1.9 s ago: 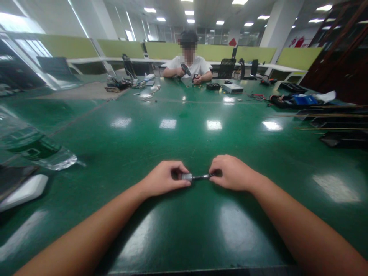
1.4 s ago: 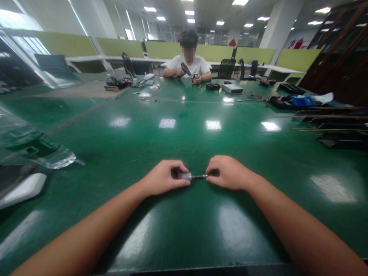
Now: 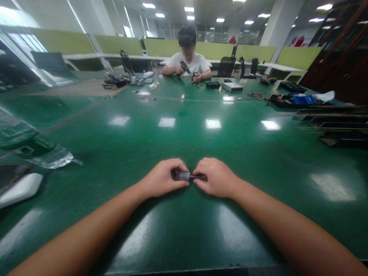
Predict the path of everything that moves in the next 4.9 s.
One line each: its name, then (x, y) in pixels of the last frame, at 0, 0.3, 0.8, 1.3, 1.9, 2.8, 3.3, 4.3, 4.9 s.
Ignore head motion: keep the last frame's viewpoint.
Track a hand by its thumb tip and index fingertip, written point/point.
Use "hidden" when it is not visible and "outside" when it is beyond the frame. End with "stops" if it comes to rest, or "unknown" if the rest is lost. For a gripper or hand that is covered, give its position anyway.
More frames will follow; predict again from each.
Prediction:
right hand: (196, 180)/(195, 179) (197, 180)/(196, 179) (198, 181)/(197, 180) (200, 180)/(199, 178) (202, 179)/(201, 178) (205, 179)/(203, 178) (212, 178)/(210, 177) (193, 181)/(194, 179) (194, 181)/(194, 178)

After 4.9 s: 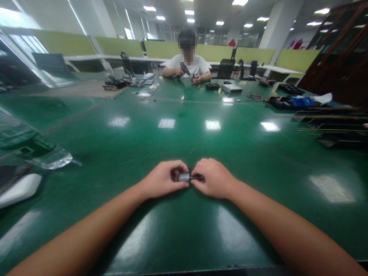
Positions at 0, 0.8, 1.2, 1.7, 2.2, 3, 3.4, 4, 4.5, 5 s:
right hand: (193, 182)/(193, 179) (195, 182)/(194, 179) (196, 182)/(195, 180) (196, 185)/(195, 182) (197, 183)/(196, 181) (199, 182)/(198, 180) (202, 180)/(200, 179) (204, 180)/(203, 179) (213, 177)/(211, 176) (197, 180)/(197, 179)

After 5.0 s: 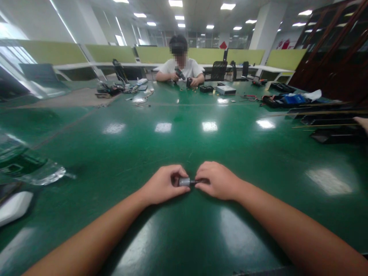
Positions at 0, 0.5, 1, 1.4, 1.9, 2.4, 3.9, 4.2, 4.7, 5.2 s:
right hand: (197, 185)/(196, 184) (193, 188)/(194, 185) (194, 188)/(195, 186) (195, 187)/(196, 185) (197, 185)/(198, 184) (200, 184)/(200, 183) (205, 182)/(204, 181) (212, 178)/(211, 178) (204, 183)/(204, 182) (193, 186)/(195, 184)

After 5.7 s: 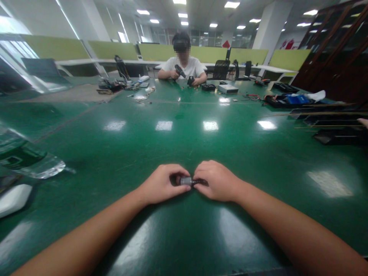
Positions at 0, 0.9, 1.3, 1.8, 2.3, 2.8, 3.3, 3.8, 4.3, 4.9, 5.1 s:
right hand: (195, 186)/(195, 184) (197, 186)/(197, 185) (199, 186)/(198, 185) (200, 186)/(199, 185) (202, 186)/(201, 184) (204, 185)/(202, 184) (206, 184)/(206, 183) (209, 183)/(208, 183) (215, 179)/(213, 180) (194, 186)/(194, 183) (193, 186)/(194, 183)

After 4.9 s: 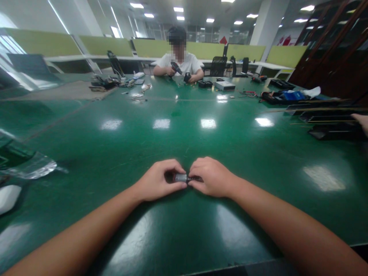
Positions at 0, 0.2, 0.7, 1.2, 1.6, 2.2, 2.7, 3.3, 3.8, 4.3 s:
right hand: (190, 183)/(191, 181) (190, 183)/(191, 181) (191, 184)/(191, 181) (194, 183)/(194, 182) (195, 183)/(194, 182) (197, 183)/(196, 181) (199, 182)/(198, 180) (202, 181)/(202, 181) (204, 181)/(204, 181) (207, 179)/(205, 179)

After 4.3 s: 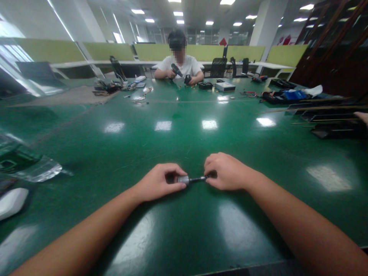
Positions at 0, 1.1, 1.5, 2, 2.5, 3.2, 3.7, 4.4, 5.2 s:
left hand: (186, 186)/(187, 180) (185, 185)/(189, 179) (187, 182)/(188, 170) (186, 185)/(187, 178) stops
right hand: (208, 180)/(206, 180) (192, 182)/(192, 181) (193, 182)/(193, 180) (195, 184)/(193, 178) (195, 184)/(194, 183) (197, 184)/(196, 182) (199, 184)/(198, 182) (203, 183)/(202, 184) (207, 182)/(206, 182)

